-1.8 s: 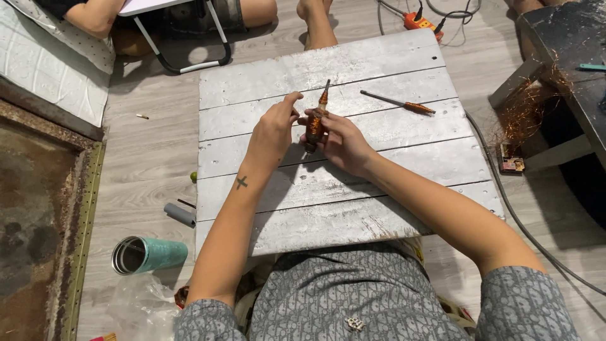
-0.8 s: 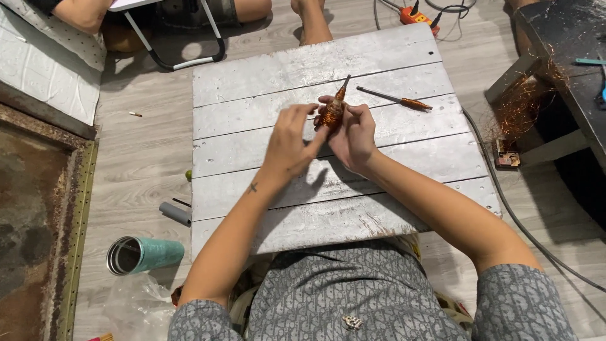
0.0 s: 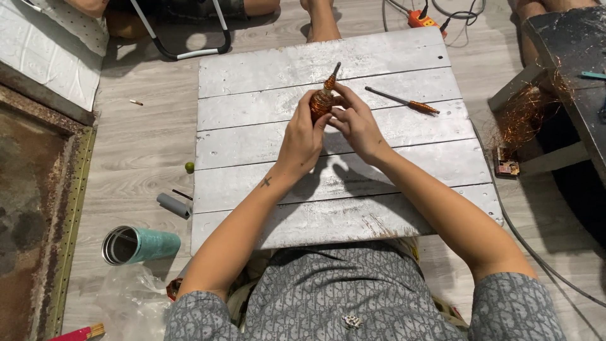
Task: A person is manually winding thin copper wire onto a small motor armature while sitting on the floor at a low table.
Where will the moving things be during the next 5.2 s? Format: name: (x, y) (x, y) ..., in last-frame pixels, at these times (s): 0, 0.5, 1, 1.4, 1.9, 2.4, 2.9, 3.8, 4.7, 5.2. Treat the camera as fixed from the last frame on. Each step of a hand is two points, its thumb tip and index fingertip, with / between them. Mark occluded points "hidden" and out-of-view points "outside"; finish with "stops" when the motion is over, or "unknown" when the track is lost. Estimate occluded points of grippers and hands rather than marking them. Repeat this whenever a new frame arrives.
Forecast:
copper-wound motor armature: (322, 101) (307, 98) (311, 99) (311, 105) (313, 114) (314, 110) (302, 116) (180, 66) (294, 46) (363, 37)
left hand: (329, 112)/(318, 90) (316, 104)/(304, 87) (310, 111)/(315, 95) (307, 102)/(313, 91) (310, 110)/(317, 106) (314, 108)/(319, 106) (302, 116)/(300, 113) (170, 63)/(176, 47) (292, 40)/(296, 36) (363, 29)/(370, 30)
right hand: (338, 113)/(326, 82) (326, 115)/(319, 115) (329, 113)/(324, 115) (324, 113)/(329, 109) (328, 116)/(327, 111) (329, 109)/(329, 95) (322, 111)/(315, 98) (212, 78)/(189, 43) (309, 61)/(303, 27) (372, 46)/(375, 8)

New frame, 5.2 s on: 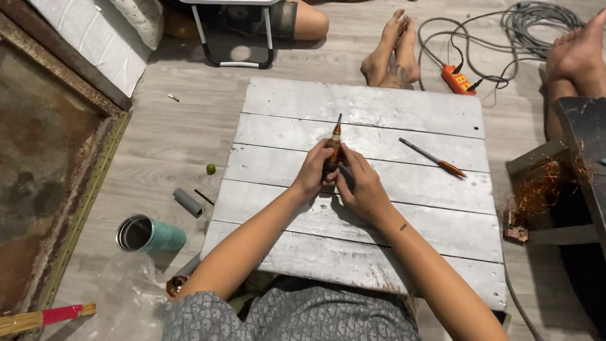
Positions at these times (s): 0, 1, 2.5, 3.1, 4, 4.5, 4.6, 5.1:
copper-wound motor armature: (332, 153) (306, 175) (333, 211) (321, 193) (313, 188) (312, 198) stops
left hand: (332, 147)/(340, 146) (304, 166)/(314, 169) (342, 228)/(330, 191) (334, 201)/(330, 186) (321, 185)/(323, 185) (325, 212)/(323, 208) (324, 211)/(322, 207) (329, 206)/(325, 207)
right hand: (339, 174)/(340, 142) (325, 180)/(324, 178) (346, 186)/(342, 183) (326, 191)/(334, 188) (341, 164)/(332, 153) (336, 178)/(336, 176) (338, 177)/(335, 176) (331, 190)/(322, 167)

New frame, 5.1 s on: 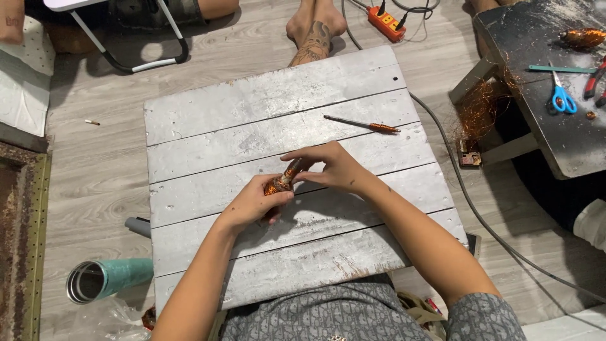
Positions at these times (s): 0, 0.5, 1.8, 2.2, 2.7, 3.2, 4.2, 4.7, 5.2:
copper-wound motor armature: (277, 187) (280, 189) (273, 182) (277, 185) (273, 180) (232, 168) (256, 170) (267, 156) (270, 168)
left hand: (294, 196)/(290, 195) (294, 201)/(289, 203) (288, 189)/(276, 193) (292, 194)/(281, 193) (287, 187)/(273, 184) (237, 154)/(234, 165) (264, 155)/(269, 167) (248, 188)/(179, 109) (263, 185)/(278, 143)
right hand: (293, 178)/(280, 155) (299, 181)/(283, 158) (286, 182)/(266, 175) (288, 187)/(270, 179) (332, 140)/(324, 137) (321, 155)/(314, 147) (274, 193)/(281, 202) (284, 172)/(282, 181) (292, 167)/(294, 164)

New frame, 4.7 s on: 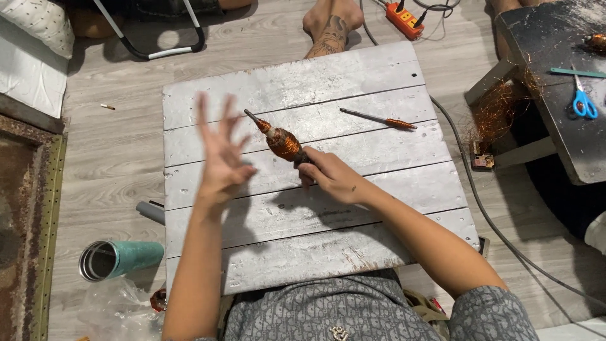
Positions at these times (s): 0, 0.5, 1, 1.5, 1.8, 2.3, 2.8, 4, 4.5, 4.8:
copper-wound motor armature: (283, 144) (284, 157) (288, 157) (291, 154) (289, 154) (282, 152) stops
thin metal rod wrapped with copper wire: (379, 119) (379, 119) (379, 119) (381, 118) (379, 105) (353, 145) (330, 155) stops
left hand: (265, 174)/(200, 92) (276, 175)/(294, 133) (290, 169)/(298, 128) (296, 171)/(306, 129) (298, 165)/(310, 133) (306, 157)/(311, 131) (306, 159)/(310, 148) (297, 160)/(298, 152) (295, 160)/(300, 152) (291, 156)/(296, 149)
right hand: (300, 161)/(296, 171) (306, 158)/(308, 155) (305, 159)/(311, 149) (409, 131)/(413, 124) (403, 110)/(407, 102) (355, 129)/(344, 124) (316, 155)/(315, 146) (326, 153)/(316, 143) stops

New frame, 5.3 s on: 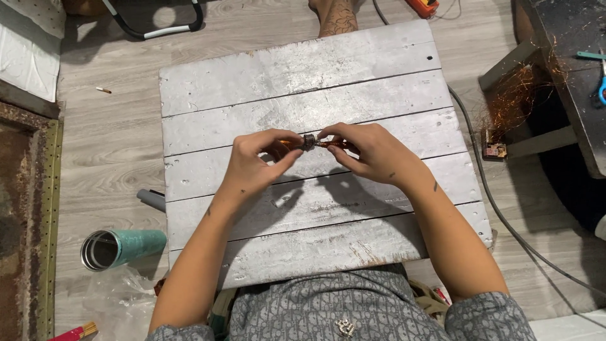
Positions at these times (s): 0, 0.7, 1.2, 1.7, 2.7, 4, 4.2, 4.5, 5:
thin metal rod wrapped with copper wire: (343, 146) (345, 145) (357, 136) (370, 129) (397, 112) (419, 120) stops
left hand: (298, 153)/(302, 139) (290, 145)/(291, 139) (258, 122)/(263, 117) (238, 119)/(238, 115) (238, 156)/(231, 159) (241, 113)/(242, 98) (231, 107)/(234, 90) (246, 101)/(245, 99) (228, 111)/(226, 111)
right hand: (332, 144)/(320, 134) (334, 143)/(321, 135) (343, 133)/(332, 127) (352, 123)/(343, 117) (384, 95)/(381, 90) (397, 103)/(396, 96) stops

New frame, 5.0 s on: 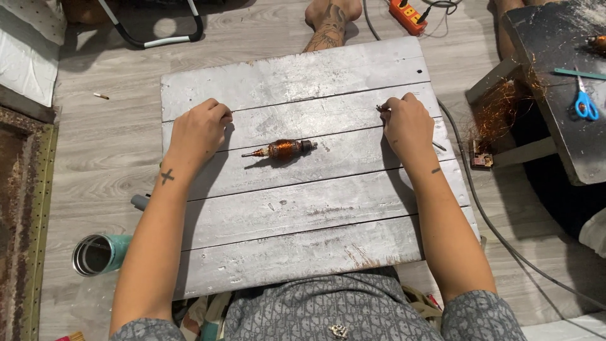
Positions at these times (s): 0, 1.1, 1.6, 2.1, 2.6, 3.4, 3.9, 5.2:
left hand: (227, 118)/(225, 117) (283, 135)/(279, 141) (290, 147)/(288, 147) (286, 154)/(287, 158) (289, 161)/(285, 128) (296, 159)/(290, 127) (296, 153)/(283, 134) (273, 128)/(279, 151)
right hand: (388, 115)/(387, 110) (338, 136)/(336, 102) (304, 148)/(294, 140) (302, 145)/(293, 148) (315, 141)/(312, 137) (326, 139)/(314, 119) (325, 135)/(313, 122) (297, 153)/(302, 150)

